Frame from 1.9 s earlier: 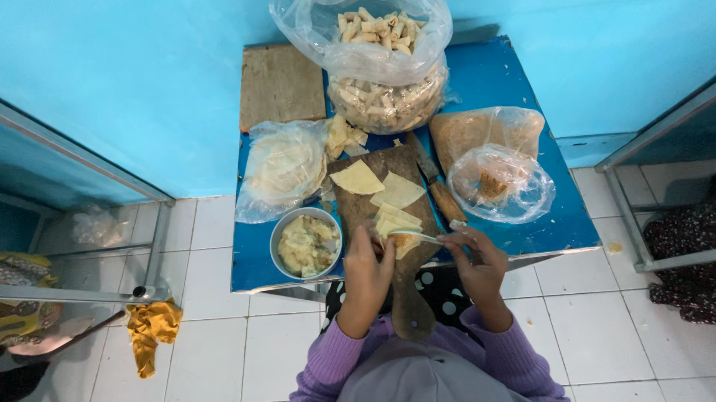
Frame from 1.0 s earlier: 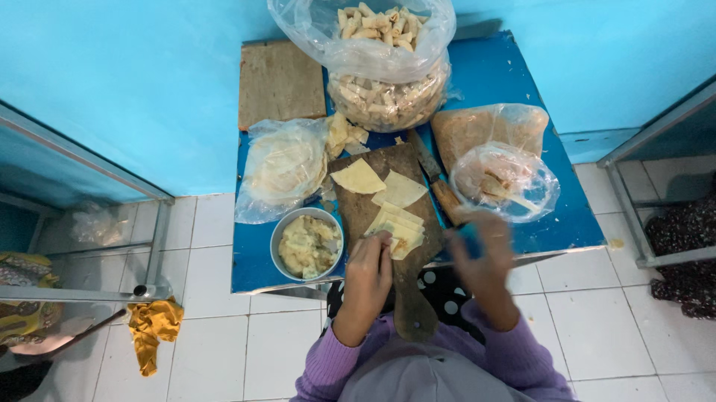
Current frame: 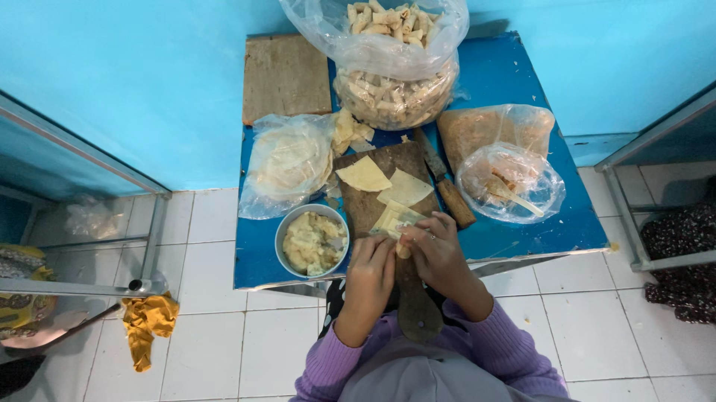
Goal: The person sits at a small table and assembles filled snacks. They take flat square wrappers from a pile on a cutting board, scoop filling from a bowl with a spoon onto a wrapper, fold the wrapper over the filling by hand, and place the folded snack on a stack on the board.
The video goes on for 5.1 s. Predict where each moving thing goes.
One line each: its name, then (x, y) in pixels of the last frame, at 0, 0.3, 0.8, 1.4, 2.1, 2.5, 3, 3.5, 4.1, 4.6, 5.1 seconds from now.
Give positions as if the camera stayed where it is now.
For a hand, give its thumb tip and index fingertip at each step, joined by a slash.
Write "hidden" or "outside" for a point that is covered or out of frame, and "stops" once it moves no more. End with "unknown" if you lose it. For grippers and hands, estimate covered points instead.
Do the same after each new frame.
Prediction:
pale yellow pastry wrapper: (398, 228) (401, 231) (401, 231) (402, 229) (400, 229) (398, 226) (398, 224) (393, 222) (391, 221) (388, 214) (404, 231)
left hand: (392, 252)/(393, 240) (394, 251)/(394, 241) (396, 253)/(401, 238) (397, 250)/(396, 236) (400, 258)/(400, 243) (399, 253)/(399, 242) (395, 246)/(396, 239) (391, 242)/(394, 234) (390, 237)/(388, 231) (387, 235)/(370, 204) (412, 238)/(386, 201)
right hand: (408, 242)/(403, 230) (429, 239)/(436, 215) (423, 239)/(436, 213) (408, 248)/(412, 224) (415, 244)/(413, 222) (411, 244)/(407, 222) (410, 242)/(402, 217) (407, 236)/(396, 209) (404, 233)/(394, 213) (400, 222)/(392, 206) (422, 239)/(417, 205)

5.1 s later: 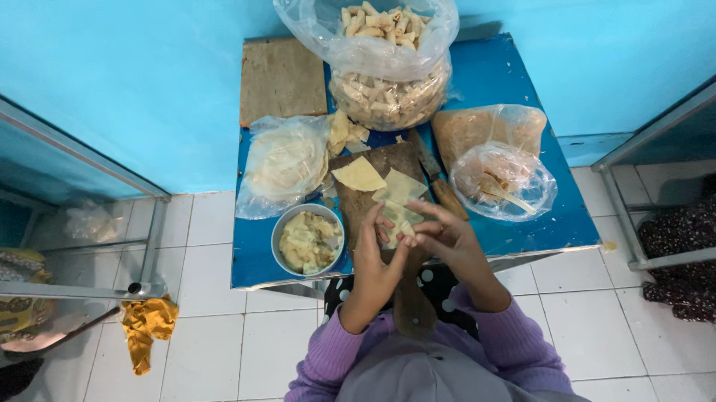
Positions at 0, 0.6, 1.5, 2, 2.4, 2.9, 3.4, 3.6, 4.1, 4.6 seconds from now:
white plastic spoon: (512, 198) (507, 193) (499, 186) (517, 199) (454, 220) (411, 230) (455, 214) (525, 202) (509, 197) (509, 197)
left hand: (408, 237)/(382, 201) (398, 241)/(382, 214) (380, 240)/(373, 233) (380, 242)/(372, 238) (377, 243)/(369, 237) (375, 242)/(367, 238) (381, 242)/(373, 240) (380, 244)/(378, 238) (388, 247)/(389, 237) (390, 247)/(391, 235)
right hand: (419, 238)/(414, 205) (463, 105)/(492, 50) (501, 189)/(508, 178) (544, 198)/(556, 189) (483, 218)/(487, 207) (437, 232)/(445, 217) (481, 224)/(497, 216) (541, 209)/(559, 195) (417, 241)/(423, 216) (405, 241)/(410, 215)

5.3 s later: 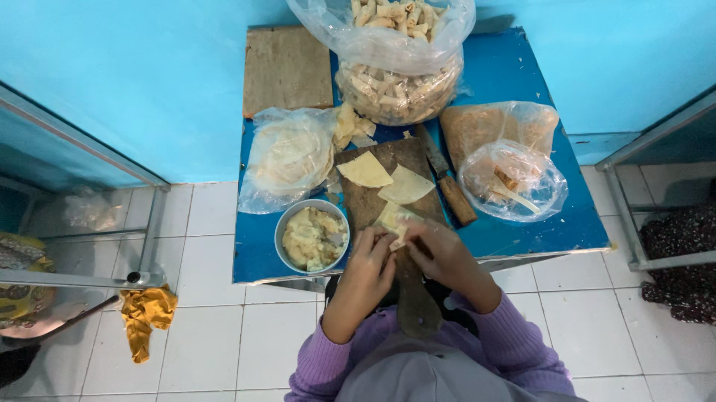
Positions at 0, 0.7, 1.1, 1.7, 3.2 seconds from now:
left hand: (392, 256)/(395, 238) (387, 238)/(389, 232) (384, 241)/(389, 232) stops
right hand: (409, 247)/(404, 222) (403, 231)/(398, 206) (403, 242)/(401, 226) (395, 241)/(389, 218) (403, 228)/(399, 196)

